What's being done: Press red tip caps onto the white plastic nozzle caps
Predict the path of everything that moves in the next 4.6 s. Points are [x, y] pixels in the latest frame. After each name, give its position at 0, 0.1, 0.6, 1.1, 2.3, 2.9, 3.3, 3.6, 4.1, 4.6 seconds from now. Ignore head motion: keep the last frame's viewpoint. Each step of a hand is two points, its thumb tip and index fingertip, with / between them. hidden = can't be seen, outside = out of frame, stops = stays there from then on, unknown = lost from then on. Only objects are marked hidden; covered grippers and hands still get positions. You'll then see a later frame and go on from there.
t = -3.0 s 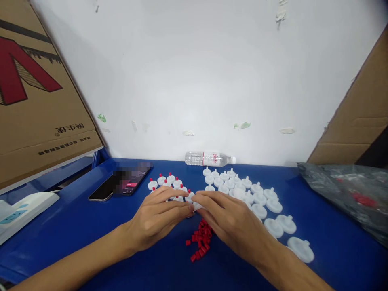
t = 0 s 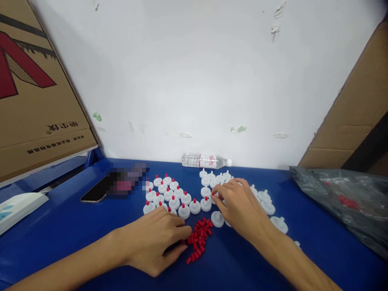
white plastic nozzle cap: [206, 192] [206, 192] [206, 192] [205, 193] [198, 204] [193, 204] [190, 205] [190, 203] [191, 201] [191, 213]
red tip cap: hidden hidden hidden hidden [181, 192] [181, 193] [181, 196] [182, 198] [183, 201] [181, 210]
left hand: [181, 247]/[177, 249] [180, 246]/[177, 248] [181, 244]/[179, 246] [184, 235]/[186, 239] [180, 192]/[183, 190] [179, 197]/[187, 192] [180, 205]/[191, 200] [179, 203]/[190, 198] [179, 205]/[189, 194] [180, 212]/[183, 222]
right hand: [216, 193]/[214, 198] [215, 193]/[214, 197] [211, 191]/[207, 192] [205, 201]/[201, 192] [204, 209]/[192, 204] [197, 217]/[186, 218] [197, 219]/[188, 217] [199, 212]/[190, 208] [205, 213]/[189, 212] [209, 221]/[189, 231]

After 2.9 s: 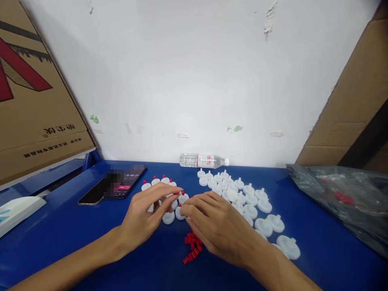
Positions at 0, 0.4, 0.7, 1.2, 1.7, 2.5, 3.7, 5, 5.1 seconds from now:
white plastic nozzle cap: [189, 204] [185, 205] [185, 202] [186, 201] [187, 213] [189, 205] [196, 187] stops
white plastic nozzle cap: hidden hidden hidden hidden hidden hidden [214, 218] [209, 201] [208, 201]
red tip cap: [177, 193] [178, 196] [178, 198] [179, 201] [177, 210] [181, 203] [197, 181] stops
left hand: [175, 197]/[182, 192] [175, 205]/[186, 200] [174, 203]/[185, 198] [174, 205]/[183, 194] [175, 212]/[179, 222] [173, 206]/[184, 203] [187, 244]/[188, 238] [184, 241]/[188, 237] [184, 240]/[189, 236]
right hand: [193, 217]/[181, 218] [192, 219]/[183, 217] [194, 211]/[184, 208] [200, 212]/[183, 212] [202, 220]/[182, 230] [192, 214]/[182, 212] [211, 216]/[214, 210] [210, 209]/[209, 200] [210, 209]/[205, 196]

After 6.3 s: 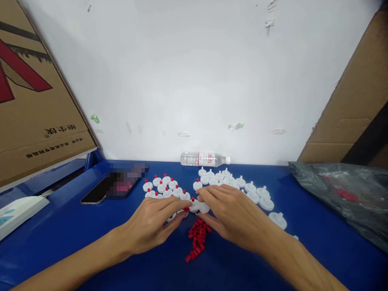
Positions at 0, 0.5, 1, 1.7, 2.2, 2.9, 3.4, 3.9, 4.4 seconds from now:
white plastic nozzle cap: [202, 206] [202, 206] [196, 211] [196, 210] [206, 186] [206, 186] [204, 191] stops
red tip cap: [187, 209] [186, 210] [186, 211] [186, 210] hidden hidden hidden [203, 187] [203, 187]
left hand: [184, 213]/[193, 205] [177, 210]/[193, 207] [173, 208]/[191, 208] [174, 207]/[188, 209] [174, 209]/[190, 199] [170, 221]/[189, 218] [174, 224]/[191, 226] [175, 224]/[191, 227] [178, 227]/[194, 230]
right hand: [202, 214]/[201, 207] [201, 213]/[201, 207] [195, 223]/[192, 209] [191, 220]/[189, 209] [208, 191]/[201, 190] [211, 188]/[206, 191] [212, 193]/[204, 196] [213, 192]/[203, 191] [224, 177]/[218, 173]

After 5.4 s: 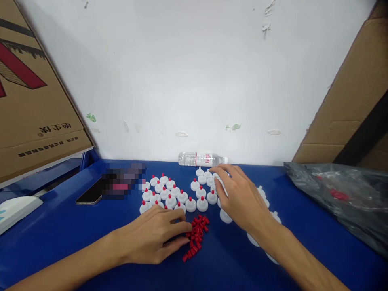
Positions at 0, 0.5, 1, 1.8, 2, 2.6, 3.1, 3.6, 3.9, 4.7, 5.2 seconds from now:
white plastic nozzle cap: [215, 188] [214, 188] [214, 188] [208, 185] [208, 185] [208, 186] [202, 194] [195, 203] [193, 203] [184, 211] [175, 225]
red tip cap: hidden hidden hidden hidden hidden hidden hidden hidden [181, 196] [178, 211] [172, 215]
left hand: [185, 239]/[191, 235] [184, 240]/[188, 236] [184, 238]/[186, 236] [185, 238]/[188, 234] [185, 237]/[187, 234] [185, 236]/[186, 234] [179, 213]/[185, 215] [178, 206]/[184, 202] [177, 202]/[181, 196] [173, 213]/[177, 224] [168, 216]/[174, 215]
right hand: [219, 179]/[211, 170] [210, 187]/[207, 185] [210, 189]/[208, 191] [207, 186]/[202, 181] [207, 185]/[202, 182] [207, 186]/[201, 184] [199, 197]/[193, 188] [199, 204]/[188, 199] [193, 210]/[188, 203] [194, 215]/[187, 227] [174, 232]/[173, 228]

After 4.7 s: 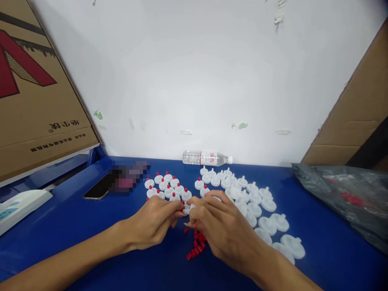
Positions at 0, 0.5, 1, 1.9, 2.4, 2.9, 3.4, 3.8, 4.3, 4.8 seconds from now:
white plastic nozzle cap: [189, 209] [182, 224] [162, 234] hidden hidden [159, 237] stops
white plastic nozzle cap: [225, 185] [225, 185] hidden hidden [223, 184] [215, 186] [196, 204] [192, 204] [189, 209] [187, 210]
red tip cap: [186, 230] [186, 230] [186, 230] [186, 228] hidden hidden hidden [183, 200] [183, 208] hidden
left hand: [178, 211]/[182, 222] [174, 215]/[179, 214] [172, 227]/[175, 229] [186, 229]/[186, 229] [186, 224]/[188, 226] [181, 204]/[187, 205] [181, 205]/[193, 203] [179, 201]/[188, 200] [180, 206]/[188, 213] [180, 207]/[184, 216]
right hand: [199, 215]/[193, 226] [179, 231]/[178, 226] [219, 180]/[214, 176] [220, 183]/[220, 179] [222, 177]/[220, 187] [211, 188]/[210, 184] [202, 209]/[188, 205] [198, 209]/[189, 207] [202, 215]/[195, 227] [193, 218]/[189, 225]

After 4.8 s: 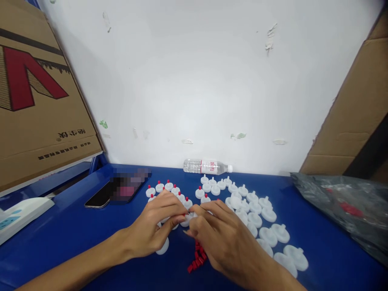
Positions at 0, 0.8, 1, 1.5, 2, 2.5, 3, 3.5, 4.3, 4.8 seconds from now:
white plastic nozzle cap: [190, 217] [180, 240] stops
white plastic nozzle cap: [215, 190] hidden hidden hidden [216, 188] [212, 191] [205, 199] [194, 209] [188, 211] [216, 184]
red tip cap: hidden hidden hidden hidden [196, 233] [193, 225] [190, 218] [188, 210] [206, 188] [214, 177]
left hand: [182, 216]/[186, 225] [175, 240]/[181, 245] [179, 239]/[182, 246] [181, 242]/[185, 249] [188, 236]/[198, 235] [190, 239]/[194, 243] [187, 221]/[193, 224] [182, 210]/[190, 208] [177, 208]/[183, 216] [167, 225]/[180, 208]
right hand: [194, 227]/[191, 235] [214, 193]/[209, 185] [214, 194]/[209, 188] [215, 197]/[213, 196] [218, 188]/[211, 190] [209, 200]/[206, 190] [210, 206]/[193, 189] [210, 216]/[184, 198] [200, 218]/[177, 212] [217, 189]/[212, 185]

